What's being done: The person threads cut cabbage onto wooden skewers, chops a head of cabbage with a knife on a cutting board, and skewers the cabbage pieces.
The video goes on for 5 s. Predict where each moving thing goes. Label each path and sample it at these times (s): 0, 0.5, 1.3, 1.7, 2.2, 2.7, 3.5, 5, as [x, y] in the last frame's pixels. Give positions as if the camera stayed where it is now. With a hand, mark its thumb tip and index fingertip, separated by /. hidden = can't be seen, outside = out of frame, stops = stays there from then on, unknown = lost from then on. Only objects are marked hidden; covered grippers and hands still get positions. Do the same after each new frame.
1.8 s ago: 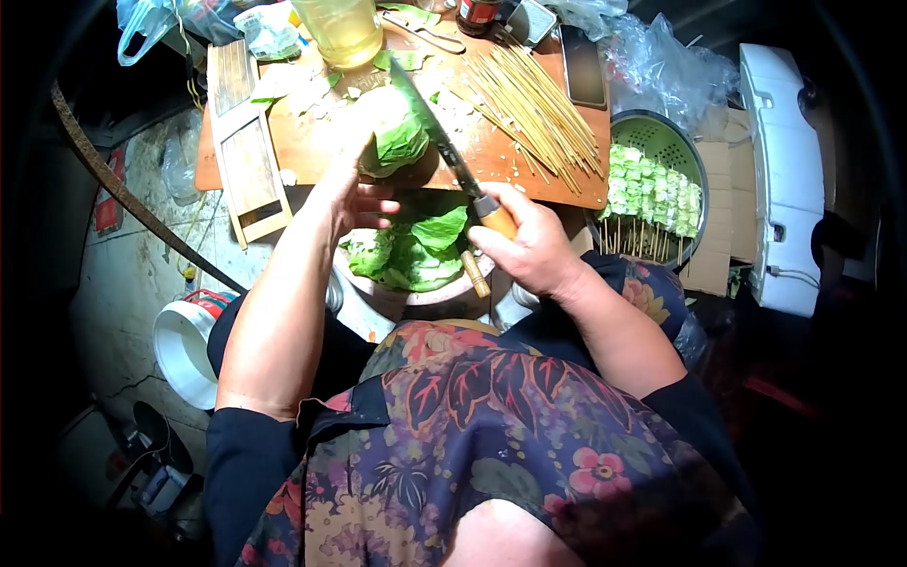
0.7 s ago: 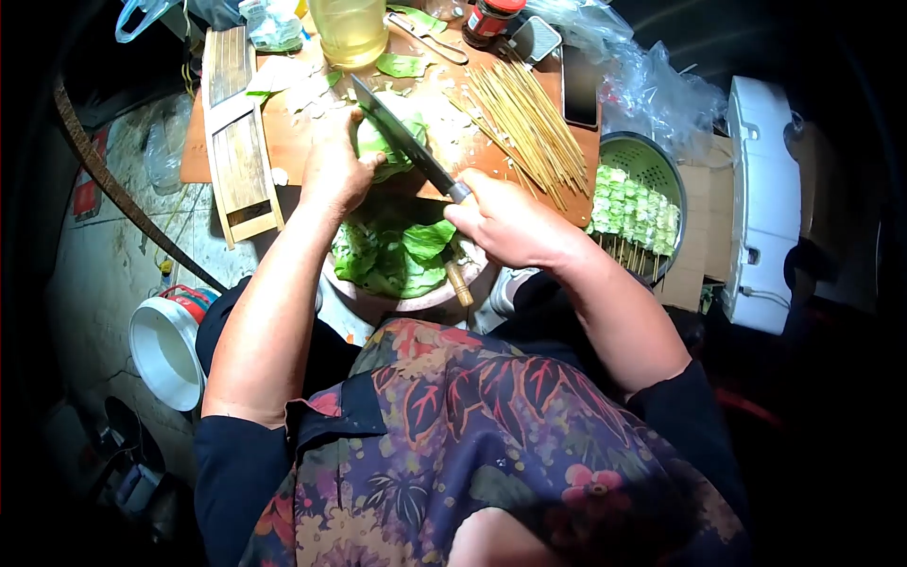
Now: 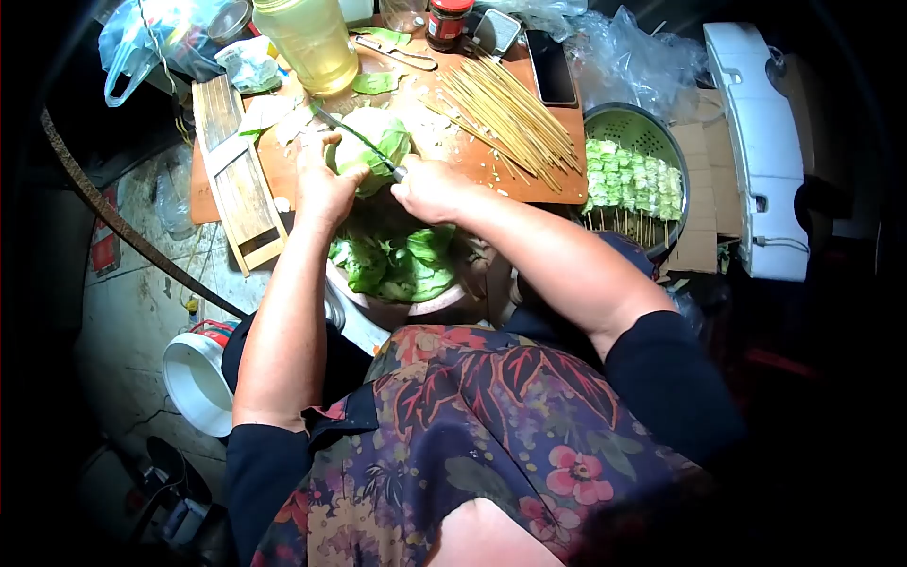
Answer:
cleaver with wooden handle: [361, 142] [390, 156] [368, 165] [352, 178] [349, 175] [335, 161] [339, 165] [322, 179]
cabbage head: [371, 147] [377, 142] [385, 133] stops
cabbage chunk: hidden hidden [338, 168] [334, 166] [333, 166] [330, 163] [304, 174] [323, 188]
left hand: [359, 171]/[335, 137] [367, 168]/[327, 139] [306, 164]/[315, 161] [307, 169]/[313, 162] [307, 169]/[316, 162] [305, 172]/[317, 162] [293, 175]/[268, 161] [331, 203]/[304, 183]
right hand: [395, 189]/[410, 172] [432, 194]/[434, 173] [419, 221]/[424, 201] [410, 234]/[416, 212] [408, 232]/[415, 207] [381, 206]/[392, 187] [379, 208]/[390, 199] [362, 221]/[375, 204]

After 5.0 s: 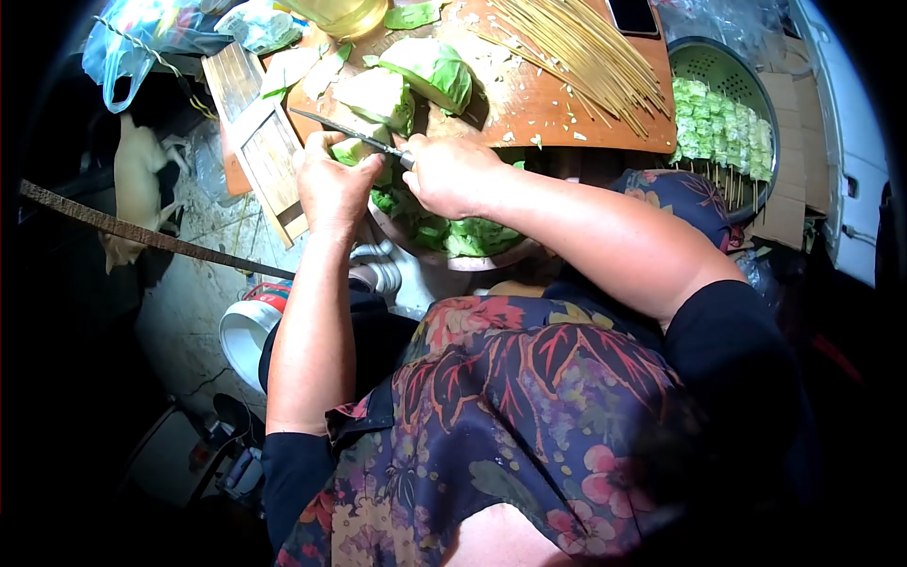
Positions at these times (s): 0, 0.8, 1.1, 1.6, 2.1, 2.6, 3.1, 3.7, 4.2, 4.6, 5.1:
cleaver with wooden handle: [357, 136] [376, 88] [376, 73] [389, 71] [386, 132] [397, 123] [407, 99] [406, 105] [402, 66] [417, 38] [455, 26]
cabbage chunk: [357, 147] [298, 99] [280, 116] [294, 114] stops
cabbage chunk: [377, 98] [377, 98] [377, 98] [390, 123] [376, 113] [387, 104] [393, 109] [376, 112] [318, 63] [312, 70] [312, 70]
left hand: [373, 160]/[338, 141] [310, 110]/[291, 80] [356, 95]/[339, 88] [372, 126]/[369, 129] [367, 137]/[343, 125] [375, 126]/[350, 102] [390, 114]/[359, 93] [368, 113]/[347, 95] [333, 86]/[296, 56] [399, 136]/[402, 132] [421, 99]/[398, 66]
right hand: [411, 180]/[425, 156] [434, 169]/[440, 138] [434, 162]/[439, 129] [450, 166]/[460, 144] [458, 198]/[477, 168] [472, 192]/[487, 165] [470, 157]/[489, 134] [460, 154]/[476, 137] [454, 147]/[470, 129] [464, 127]/[474, 115] [487, 108]/[496, 102]

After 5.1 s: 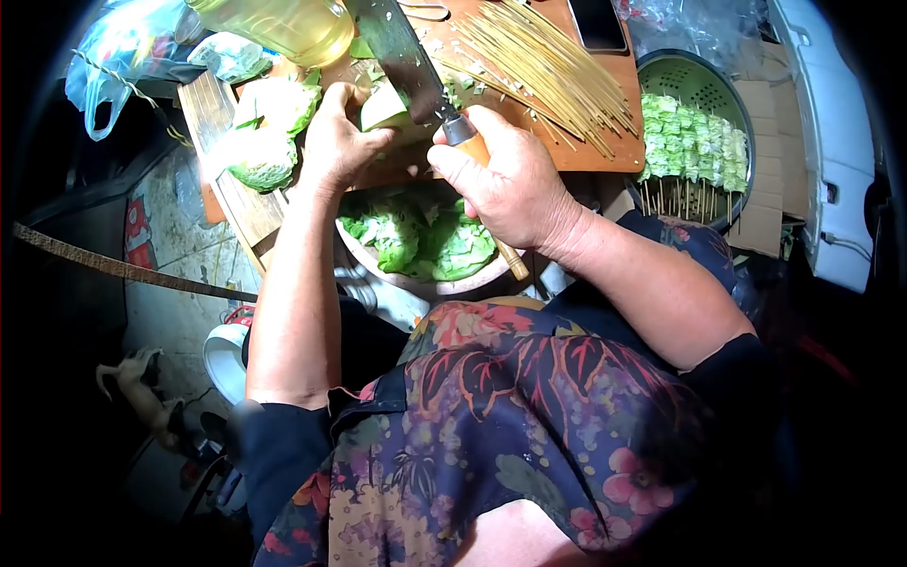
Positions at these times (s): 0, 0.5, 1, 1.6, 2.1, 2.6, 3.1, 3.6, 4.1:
cleaver with wooden handle: [405, 68] [407, 101] [403, 134] [397, 135] [376, 122] [381, 127] [355, 155] [358, 152] [366, 150]
cabbage head: [383, 106] [366, 132] [376, 129] [377, 128] [376, 125] [385, 117] [395, 102] stops
left hand: [383, 133]/[360, 100] [349, 133]/[351, 131] [357, 127]/[360, 130] [361, 123]/[364, 125] [358, 123]/[363, 128] [350, 138]/[345, 130] [356, 166]/[328, 148] stops
right hand: [436, 152]/[449, 143] [455, 191]/[466, 171] [473, 218]/[490, 198] [464, 208]/[480, 192] [434, 183]/[453, 173] [430, 186]/[447, 174] [422, 223]/[441, 200] [419, 217]/[437, 189] [421, 205]/[435, 182]

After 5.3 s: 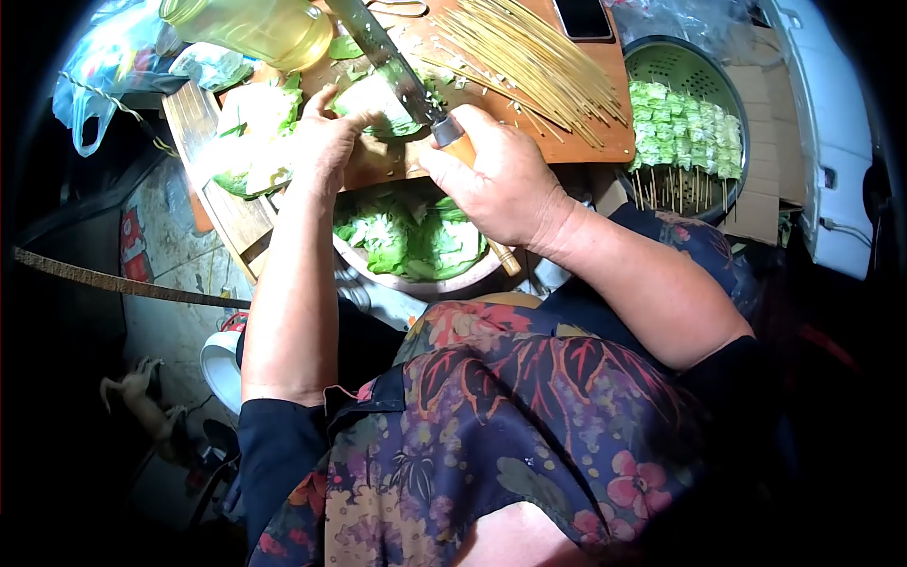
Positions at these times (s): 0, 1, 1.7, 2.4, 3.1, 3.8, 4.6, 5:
cleaver with wooden handle: [394, 68] [365, 133] [375, 105] [389, 95] [432, 172] [535, 88] [472, 115] [466, 172]
cabbage head: [377, 105] [379, 137] [386, 135] [357, 152] [264, 142] [310, 144] [349, 161] [332, 183]
left hand: [375, 116]/[334, 91] [368, 132]/[345, 117] [387, 128]/[358, 108] [348, 148]/[324, 128] [258, 150]/[239, 124] [302, 134]/[286, 106] [341, 154]/[328, 118] [322, 166]/[316, 135]
right hand: [432, 157]/[451, 145] [435, 206]/[455, 180] [438, 171]/[457, 158] [456, 155]/[466, 138] [512, 210]/[512, 188] [570, 165]/[585, 156] [533, 169]/[547, 155] [547, 213]/[543, 187]

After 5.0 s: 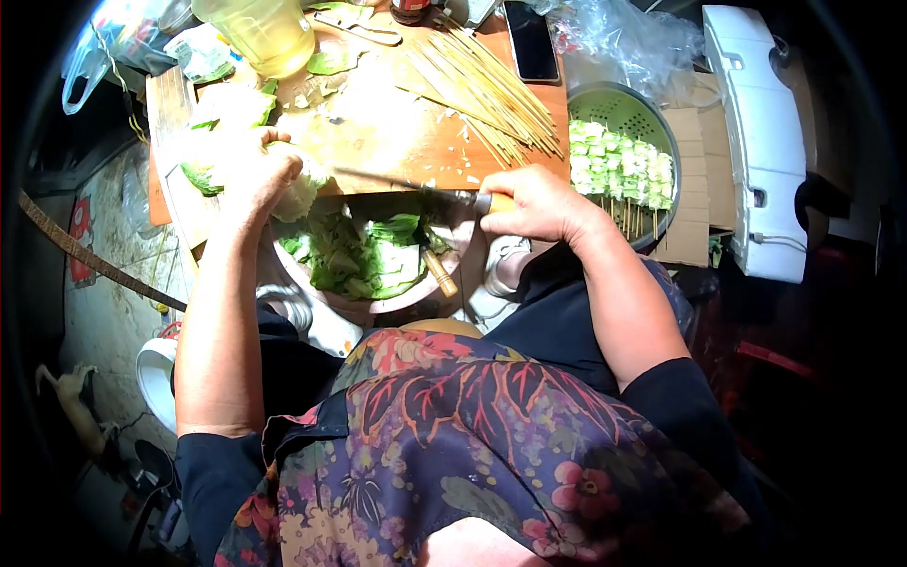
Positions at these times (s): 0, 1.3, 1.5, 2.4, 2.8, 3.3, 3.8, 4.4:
cleaver with wooden handle: [418, 187] [436, 99] stops
cabbage head: [295, 184] [373, 158] [364, 161] [364, 160] [366, 160] [365, 161] [364, 162] [366, 169]
left hand: [288, 167]/[286, 138] [370, 146]/[361, 112] [357, 146]/[338, 121] [354, 173]/[345, 149] [358, 169]/[353, 149] [354, 175]/[346, 148] [351, 174]/[341, 145] [359, 172]/[363, 160]
right hand: [490, 226]/[487, 204] [396, 159]/[390, 122] [383, 162]/[368, 135] [374, 163]/[382, 133] [379, 161]/[385, 136] [366, 153]/[383, 133] stops

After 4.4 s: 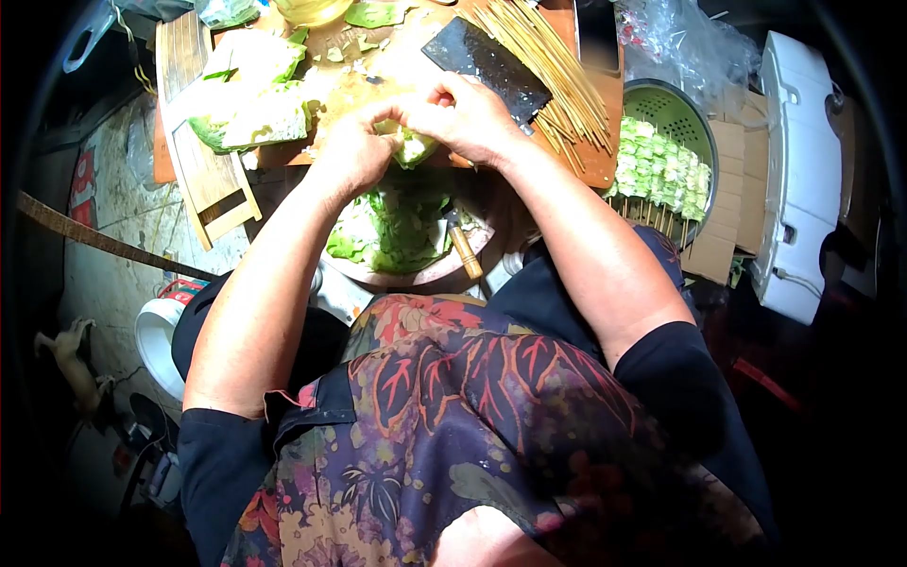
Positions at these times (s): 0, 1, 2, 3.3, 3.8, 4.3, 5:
cleaver with wooden handle: [490, 69] [490, 69] [490, 69] [450, 97] [442, 107] [430, 99] [430, 118]
cabbage head: [408, 139] [418, 137] [418, 89] [419, 98] [418, 97] [413, 102] [409, 114]
left hand: [399, 142]/[405, 128] [425, 126]/[397, 127] [361, 69]/[352, 52] [420, 92]/[406, 94] [420, 92]/[405, 95] [410, 97]/[397, 95] [402, 102]/[393, 104]
right hand: [405, 122]/[435, 106] [426, 127]/[445, 110] [418, 126]/[427, 103] [492, 166]/[489, 141] [496, 175]/[491, 163] [479, 156]/[471, 144] [487, 185]/[481, 168]

